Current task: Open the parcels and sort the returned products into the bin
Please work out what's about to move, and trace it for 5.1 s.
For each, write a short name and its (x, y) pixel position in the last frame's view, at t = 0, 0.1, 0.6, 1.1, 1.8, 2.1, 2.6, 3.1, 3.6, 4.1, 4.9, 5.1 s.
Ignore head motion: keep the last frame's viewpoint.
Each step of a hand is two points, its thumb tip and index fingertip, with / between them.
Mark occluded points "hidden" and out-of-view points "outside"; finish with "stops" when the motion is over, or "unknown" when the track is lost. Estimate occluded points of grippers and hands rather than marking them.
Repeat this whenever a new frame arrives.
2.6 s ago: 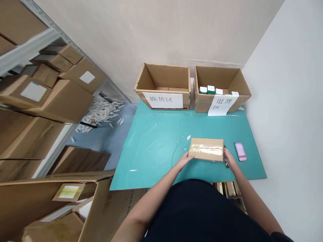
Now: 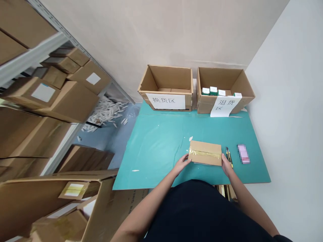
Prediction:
small taped cardboard parcel: (205, 153) (204, 153) (198, 154) stops
black and yellow utility knife: (229, 157) (229, 157) (229, 157) (230, 157) (227, 154) (213, 146) (197, 154) stops
left hand: (190, 158)/(190, 153) (190, 160)/(189, 155) (185, 159)/(182, 155) (184, 159)/(183, 156) (186, 159)/(184, 157) (187, 158)/(185, 156) stops

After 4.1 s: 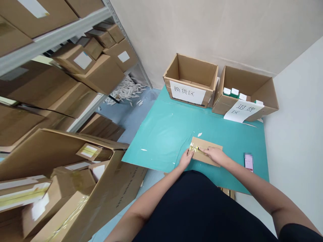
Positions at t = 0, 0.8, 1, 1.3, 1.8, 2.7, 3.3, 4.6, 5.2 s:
black and yellow utility knife: (204, 152) (206, 152) (206, 153) (207, 153) (208, 154) (214, 156) (205, 152) (230, 161) (239, 169)
right hand: (207, 153)/(199, 148) (209, 154)/(201, 150) (209, 154)/(201, 150) (211, 154)/(202, 150) (213, 155)/(204, 151) (216, 159)/(209, 153) (206, 155)/(199, 149) (240, 166)/(226, 159) (245, 174)/(234, 165)

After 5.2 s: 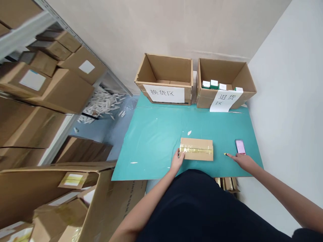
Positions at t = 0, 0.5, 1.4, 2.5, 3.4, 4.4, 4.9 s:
black and yellow utility knife: (231, 157) (224, 155) (220, 155) (221, 159) (222, 163) (221, 166) (224, 167)
left hand: (183, 152)/(180, 147) (189, 153)/(189, 140) (188, 149)/(190, 138) (190, 148)/(189, 138) stops
right hand: (238, 160)/(227, 154) (225, 158)/(223, 150) (221, 156)/(219, 149) (222, 160)/(219, 153) (223, 166)/(222, 159) (221, 170)/(219, 162) (225, 171)/(224, 163)

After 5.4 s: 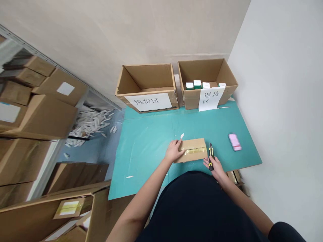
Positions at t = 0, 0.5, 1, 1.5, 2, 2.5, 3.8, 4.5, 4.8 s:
black and yellow utility knife: (211, 157) (199, 132) (214, 156) (209, 141) (213, 155) (214, 154) (214, 153) (215, 157) (215, 156)
left hand: (184, 149)/(182, 140) (189, 159)/(186, 150) (184, 145)/(181, 135) (181, 155)/(174, 144) (187, 150)/(187, 142) (187, 150)/(187, 141) (188, 149)/(187, 141) (189, 151)/(189, 141) (189, 152)/(191, 142)
right hand: (209, 155)/(210, 157) (197, 133)/(198, 133) (212, 154)/(213, 154) (207, 142)/(208, 140) (212, 157)/(212, 154) (213, 157)/(212, 153) (213, 156)/(212, 150) (214, 159)/(211, 153) (214, 159)/(212, 153)

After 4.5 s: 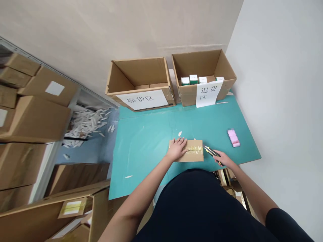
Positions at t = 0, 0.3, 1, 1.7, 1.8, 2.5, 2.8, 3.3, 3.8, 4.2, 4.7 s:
black and yellow utility knife: (213, 155) (213, 153) (212, 156) (213, 159) (212, 157) (211, 161) (211, 162) (212, 157) (210, 158) (210, 155) (211, 158)
right hand: (212, 157)/(210, 151) (213, 156)/(210, 150) (211, 160)/(210, 154) (212, 163)/(211, 157) (211, 161)/(210, 155) (209, 163)/(209, 158) (209, 166)/(208, 161) (211, 161)/(211, 155) (208, 160)/(209, 155) (209, 158)/(208, 153) (209, 162)/(208, 156)

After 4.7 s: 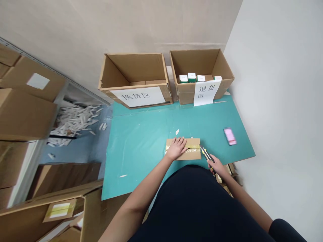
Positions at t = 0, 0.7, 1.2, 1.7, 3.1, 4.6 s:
left hand: (187, 148)/(187, 140) (187, 147)/(187, 140) (187, 147)/(187, 140) (187, 147)/(187, 139) (188, 152)/(188, 149) (191, 158)/(189, 147)

